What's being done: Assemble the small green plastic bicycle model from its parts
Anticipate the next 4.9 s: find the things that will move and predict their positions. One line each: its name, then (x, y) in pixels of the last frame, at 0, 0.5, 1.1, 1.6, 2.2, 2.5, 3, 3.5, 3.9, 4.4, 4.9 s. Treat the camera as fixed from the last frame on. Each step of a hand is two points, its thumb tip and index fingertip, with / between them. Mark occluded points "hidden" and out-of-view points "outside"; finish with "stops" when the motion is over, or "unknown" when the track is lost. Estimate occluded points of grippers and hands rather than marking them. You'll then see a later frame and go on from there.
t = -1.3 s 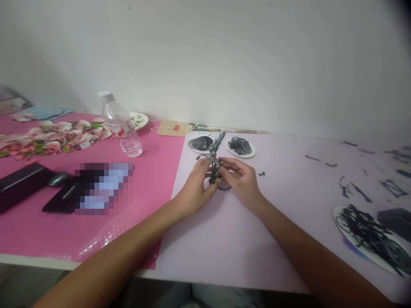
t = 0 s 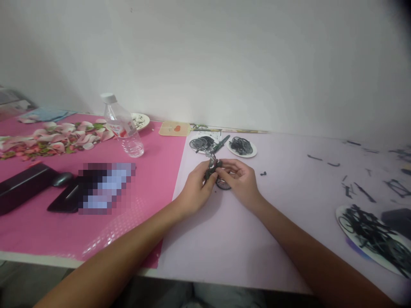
green plastic bicycle model: (213, 161) (214, 162) (214, 161) (208, 161) (208, 163) (208, 163) (209, 164) (206, 163) (205, 163) (201, 161) (197, 160)
left hand: (217, 173)/(220, 163) (217, 173)/(223, 162) (218, 172)/(222, 161) (216, 169)/(219, 162) (219, 173)/(215, 166) (218, 171)/(214, 166) (220, 174)/(215, 167) (219, 173)/(212, 168) (217, 171)/(214, 169) (206, 160)/(209, 159) (201, 160)/(203, 158)
right hand: (218, 169)/(219, 162) (219, 170)/(219, 162) (222, 165)/(220, 160) (221, 167)/(219, 160) (219, 170)/(216, 163) (221, 167)/(217, 164) (220, 169)/(219, 168) (219, 169)/(216, 167) (219, 169)/(213, 166) (221, 177)/(223, 171) (223, 184)/(221, 171)

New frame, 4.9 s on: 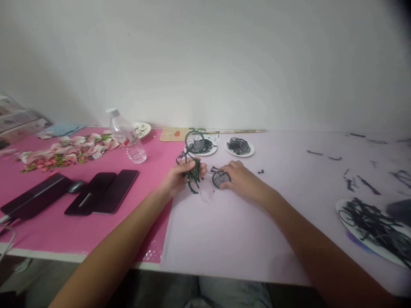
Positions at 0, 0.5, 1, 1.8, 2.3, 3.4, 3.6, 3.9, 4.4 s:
green plastic bicycle model: (193, 162) (190, 159) (190, 159) (196, 160) (197, 162) (204, 167) stops
black spoked model wheel: (221, 179) (217, 174) (214, 173) (208, 174) (210, 174) (215, 177) stops
left hand: (195, 162)/(198, 160) (195, 157)/(197, 157) (198, 157)/(197, 162) (204, 164)/(203, 162) (205, 166)/(204, 165) (213, 177)/(212, 173) (215, 179)/(213, 173) (215, 176)/(213, 172) (216, 187)/(214, 167)
right hand: (221, 183)/(218, 171) (215, 178)/(217, 176) (212, 172)/(211, 174) (209, 181)/(210, 183) (212, 176)/(213, 178) (213, 171)/(215, 173) (214, 171)/(215, 173) (214, 170)/(215, 173) (214, 168)/(215, 170)

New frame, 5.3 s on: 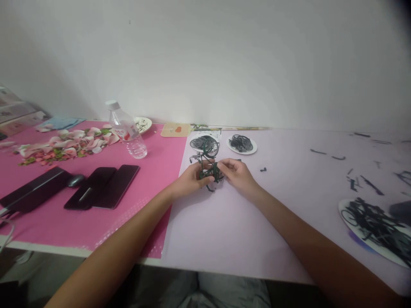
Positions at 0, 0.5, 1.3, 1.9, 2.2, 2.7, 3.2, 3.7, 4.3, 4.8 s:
green plastic bicycle model: (207, 163) (206, 162) (206, 162) (208, 161) (210, 161) (213, 163) (211, 162) (199, 158) stops
black spoked model wheel: (218, 175) (218, 175) (218, 175) (218, 175) (218, 175) (218, 175) (218, 175) (218, 171) (218, 166) (218, 167)
left hand: (216, 178)/(216, 165) (215, 171)/(214, 164) (216, 171)/(214, 162) (214, 171)/(214, 165) (213, 172)/(215, 166) (213, 174)/(214, 173) (214, 173)/(216, 169) (208, 161)/(205, 160) stops
right hand: (218, 163)/(217, 166) (216, 165)/(216, 167) (217, 164)/(217, 167) (217, 165)/(217, 167) (217, 165)/(217, 165) (219, 163)/(216, 165) (219, 163)/(216, 165) (215, 171)/(218, 165) (215, 168)/(219, 158) (214, 166)/(214, 167)

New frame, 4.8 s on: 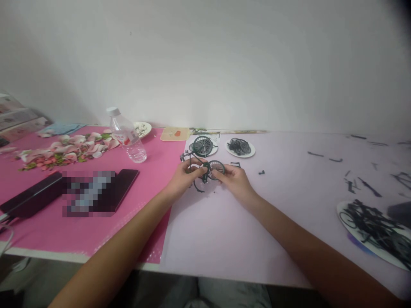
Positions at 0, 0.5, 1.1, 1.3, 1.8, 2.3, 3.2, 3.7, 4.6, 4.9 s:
black spoked model wheel: (216, 170) (211, 173) (213, 174) (214, 174) (217, 172) (212, 176) (214, 172) (213, 172) (209, 170) (208, 169)
left hand: (207, 168)/(206, 163) (209, 171)/(207, 166) (209, 170)/(206, 166) (209, 170)/(206, 167) (208, 170)/(205, 167) (206, 167)/(199, 171) (205, 174)/(209, 160) (211, 174)/(212, 171) (208, 174)/(208, 171) (207, 174)/(207, 173)
right hand: (212, 170)/(212, 170) (213, 168)/(207, 173) (210, 171)/(208, 172) (210, 172)/(209, 172) (213, 170)/(212, 171) (211, 173)/(207, 174) (213, 169)/(208, 169) (213, 171)/(209, 170) (208, 180)/(209, 174) (212, 176)/(209, 175)

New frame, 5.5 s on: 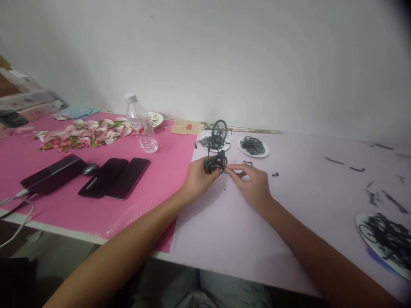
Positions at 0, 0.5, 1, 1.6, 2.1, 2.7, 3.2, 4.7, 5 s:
green plastic bicycle model: (216, 151) (217, 150) (222, 152) (221, 152) (220, 155) (220, 157) (222, 158) (217, 151) (218, 153)
black spoked model wheel: (219, 163) (219, 163) (221, 166) (221, 167) (221, 169) (223, 171) (223, 172) (217, 167) (217, 168)
left hand: (220, 169)/(221, 164) (221, 169)/(222, 165) (226, 174)/(227, 166) (225, 173)/(227, 166) (228, 176)/(229, 168) (230, 178)/(227, 177) (230, 181)/(228, 178) (223, 169)/(221, 163) (223, 171)/(222, 165)
right hand: (229, 170)/(226, 167) (230, 168)/(228, 167) (233, 165)/(232, 166) (232, 166)/(232, 165) (234, 166)/(235, 167) (235, 169)/(237, 173) (235, 169)/(237, 173) (231, 169)/(231, 170) (230, 168)/(232, 175)

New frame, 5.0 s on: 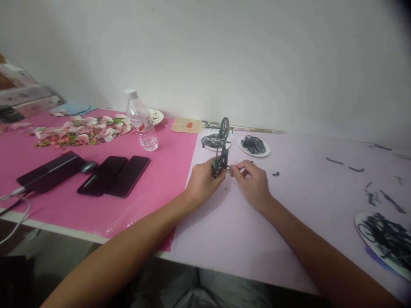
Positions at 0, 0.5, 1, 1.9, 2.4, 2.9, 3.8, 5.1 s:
black spoked model wheel: (219, 167) (219, 167) (220, 168) (220, 167) (220, 167) (230, 167) (230, 168) (228, 166)
right hand: (232, 167)/(233, 174) (232, 168)/(235, 173) (235, 167)/(237, 178) (232, 169)/(238, 180) (232, 167)/(235, 164) (235, 161)/(238, 156) (235, 160)/(236, 158) (228, 173)/(223, 157)

